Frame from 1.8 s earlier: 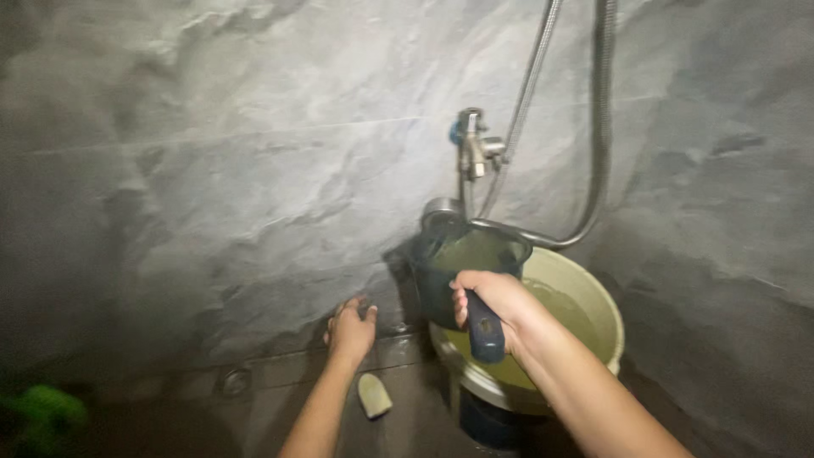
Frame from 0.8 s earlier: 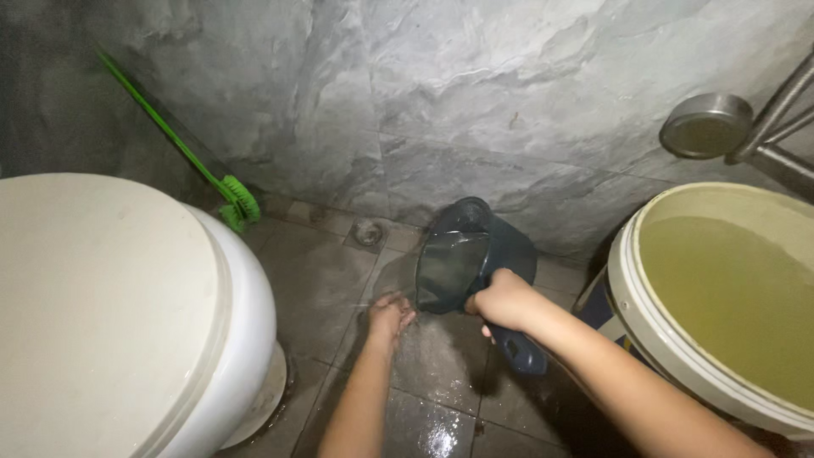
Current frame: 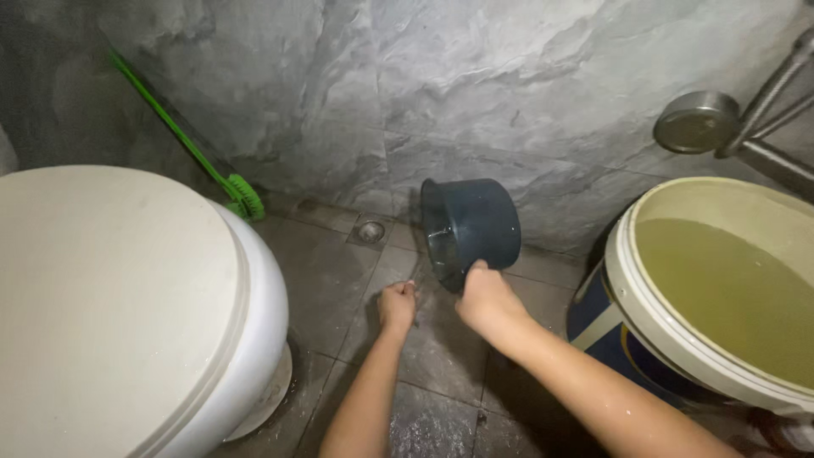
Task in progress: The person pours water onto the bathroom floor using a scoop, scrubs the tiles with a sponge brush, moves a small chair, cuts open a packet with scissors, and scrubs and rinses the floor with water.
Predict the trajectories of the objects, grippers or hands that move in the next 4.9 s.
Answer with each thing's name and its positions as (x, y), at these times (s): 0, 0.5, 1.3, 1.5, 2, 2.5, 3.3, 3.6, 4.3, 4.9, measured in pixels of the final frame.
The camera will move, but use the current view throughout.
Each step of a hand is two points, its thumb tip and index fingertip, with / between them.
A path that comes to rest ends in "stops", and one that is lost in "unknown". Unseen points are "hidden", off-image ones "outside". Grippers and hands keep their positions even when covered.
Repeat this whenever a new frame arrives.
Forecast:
dark plastic water scoop: (471, 233) (580, 162) (743, 257) stops
pale yellow scrub brush with blue bristles: (503, 289) (503, 289) (503, 289) (503, 289) (495, 284) (495, 260) (358, 260) (336, 262) (434, 273) (394, 225)
left hand: (412, 284)/(414, 287) (450, 200)/(453, 192) (527, 220)/(529, 210) (464, 229)/(465, 221) (423, 285)/(415, 272) (402, 314)/(365, 281) (400, 311)/(360, 285) (400, 311)/(359, 287) (392, 314)/(358, 288) (361, 257)/(339, 243)
right hand: (463, 295)/(479, 277) (541, 218)/(547, 225) (600, 221)/(633, 220) (522, 237)/(538, 234) (485, 300)/(502, 281) (483, 279)/(497, 261) (368, 270)/(365, 251) (340, 277)/(336, 261) (434, 293)/(434, 266) (397, 241)/(404, 215)

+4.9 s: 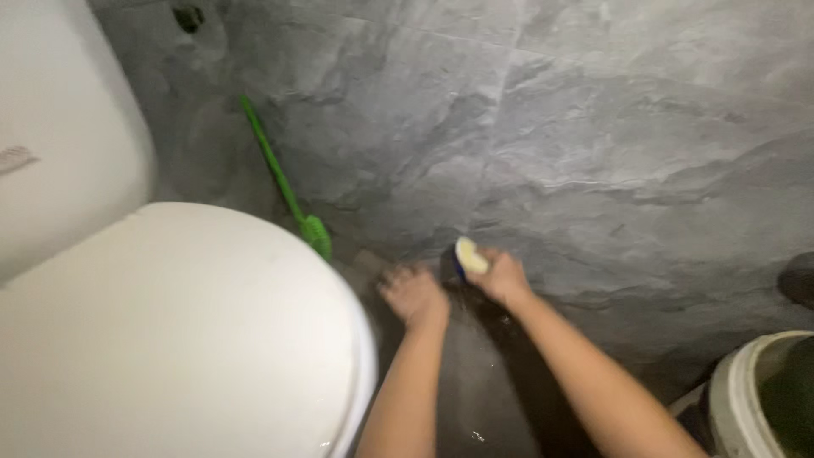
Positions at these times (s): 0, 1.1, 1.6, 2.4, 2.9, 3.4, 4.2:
pale yellow scrub brush with blue bristles: (469, 258) (418, 228) (388, 215) (316, 280) (375, 267) (374, 257) (374, 208)
left hand: (430, 283)/(412, 262) (393, 293)/(369, 277) (379, 298)/(357, 289) (366, 301)/(351, 297) (367, 282)/(353, 277) (358, 283)/(351, 279) (378, 284)/(367, 273)
right hand: (468, 275)/(480, 250) (417, 243)/(416, 227) (382, 236)/(380, 226) (332, 285)/(328, 278) (386, 278)/(380, 262) (382, 274)/(375, 258) (372, 226)/(377, 217)

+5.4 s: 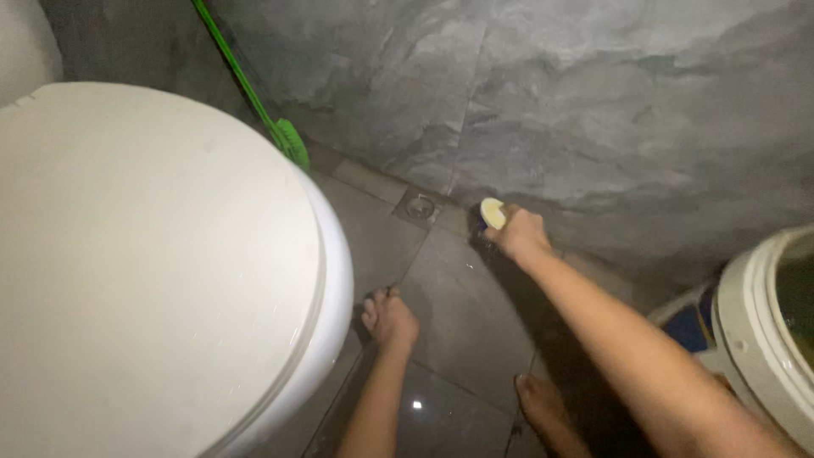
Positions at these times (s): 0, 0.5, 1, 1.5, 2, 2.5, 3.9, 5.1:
pale yellow scrub brush with blue bristles: (492, 215) (462, 375) (489, 335) (589, 296) (557, 315) (376, 435) (373, 422) outside
left hand: (402, 317)/(394, 291) (405, 367)/(393, 327) (452, 396)/(427, 340) (449, 395)/(426, 339) (448, 395)/(428, 348) (327, 442)/(312, 413) outside outside
right hand: (487, 233)/(505, 211) (466, 405)/(457, 369) (473, 366)/(483, 355) (565, 305)/(584, 296) (546, 330)/(556, 328) outside/(372, 434) (384, 447)/(370, 409) outside

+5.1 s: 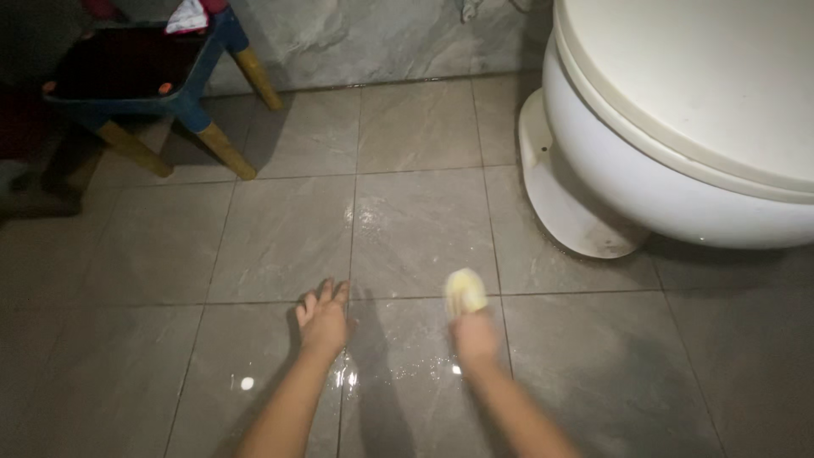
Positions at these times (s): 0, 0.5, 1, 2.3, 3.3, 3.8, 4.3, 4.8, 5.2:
pale yellow scrub brush with blue bristles: (466, 295) (500, 276) (368, 290) (504, 226) (430, 241) (322, 143) (301, 262) (413, 187) (373, 181)
left hand: (354, 326)/(345, 282) (350, 295)/(343, 248) (335, 310)/(313, 267) (337, 311)/(319, 251) (326, 275)/(309, 242) (231, 230)/(209, 191) (268, 264)/(249, 232) (281, 260)/(257, 237) (312, 235)/(292, 208)
right hand: (456, 319)/(473, 313) (492, 295)/(500, 274) (359, 319)/(370, 311) (481, 241)/(501, 232) (432, 240)/(441, 230) (320, 150)/(334, 135) (305, 288)/(302, 266) (402, 201)/(410, 199) (370, 203)/(374, 187)

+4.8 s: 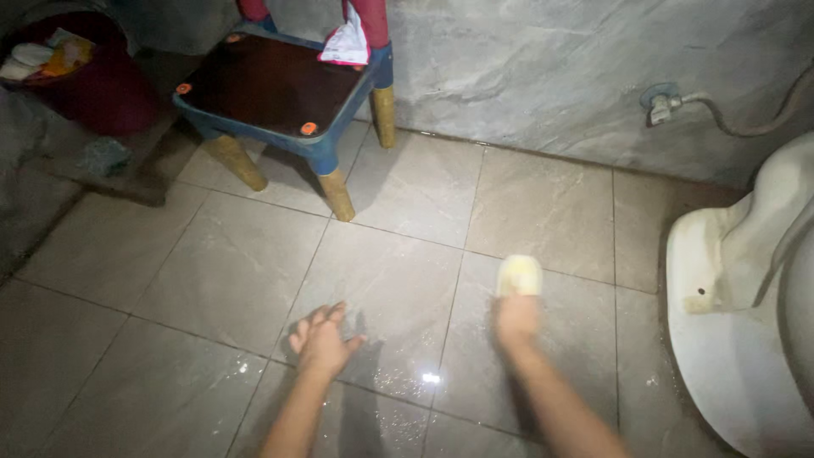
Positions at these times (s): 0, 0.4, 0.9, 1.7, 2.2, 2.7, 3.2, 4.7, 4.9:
pale yellow scrub brush with blue bristles: (519, 280) (478, 263) (448, 281) (443, 219) (570, 207) (552, 194) (439, 172) (491, 241) (585, 246)
left hand: (364, 343)/(342, 303) (406, 322)/(390, 282) (414, 292)/(403, 249) (422, 250)/(402, 202) (426, 234)/(409, 191) (426, 237)/(409, 193) (426, 236)/(410, 189) (446, 264)/(441, 217) (455, 245)/(443, 202)
right hand: (503, 294)/(510, 292) (469, 289)/(475, 270) (447, 300)/(447, 283) (435, 241)/(442, 221) (553, 216)/(570, 207) (534, 207)/(548, 211) (430, 192)/(437, 176) (486, 261)/(500, 247) (561, 254)/(588, 251)

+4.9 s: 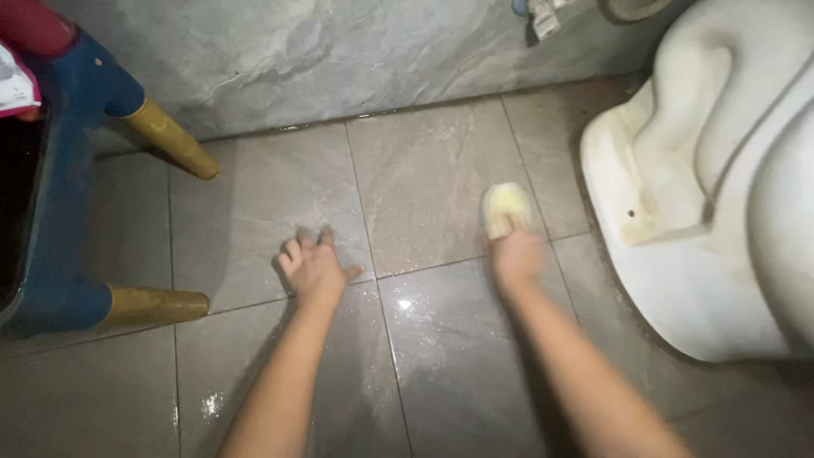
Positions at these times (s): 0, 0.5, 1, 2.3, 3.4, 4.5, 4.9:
pale yellow scrub brush with blue bristles: (506, 212) (401, 139) (517, 119) (459, 238) (362, 207) (269, 410) (273, 413)
left hand: (362, 275)/(323, 225) (359, 264)/(306, 210) (360, 264)/(308, 207) (364, 278)/(332, 240) (277, 433)/(220, 408) (252, 452)/(211, 428) outside
right hand: (485, 233)/(511, 215) (387, 162)/(398, 164) (489, 138)/(513, 125) (449, 272)/(461, 239) (357, 235)/(366, 205) (282, 432)/(274, 387) (84, 244)/(163, 199)

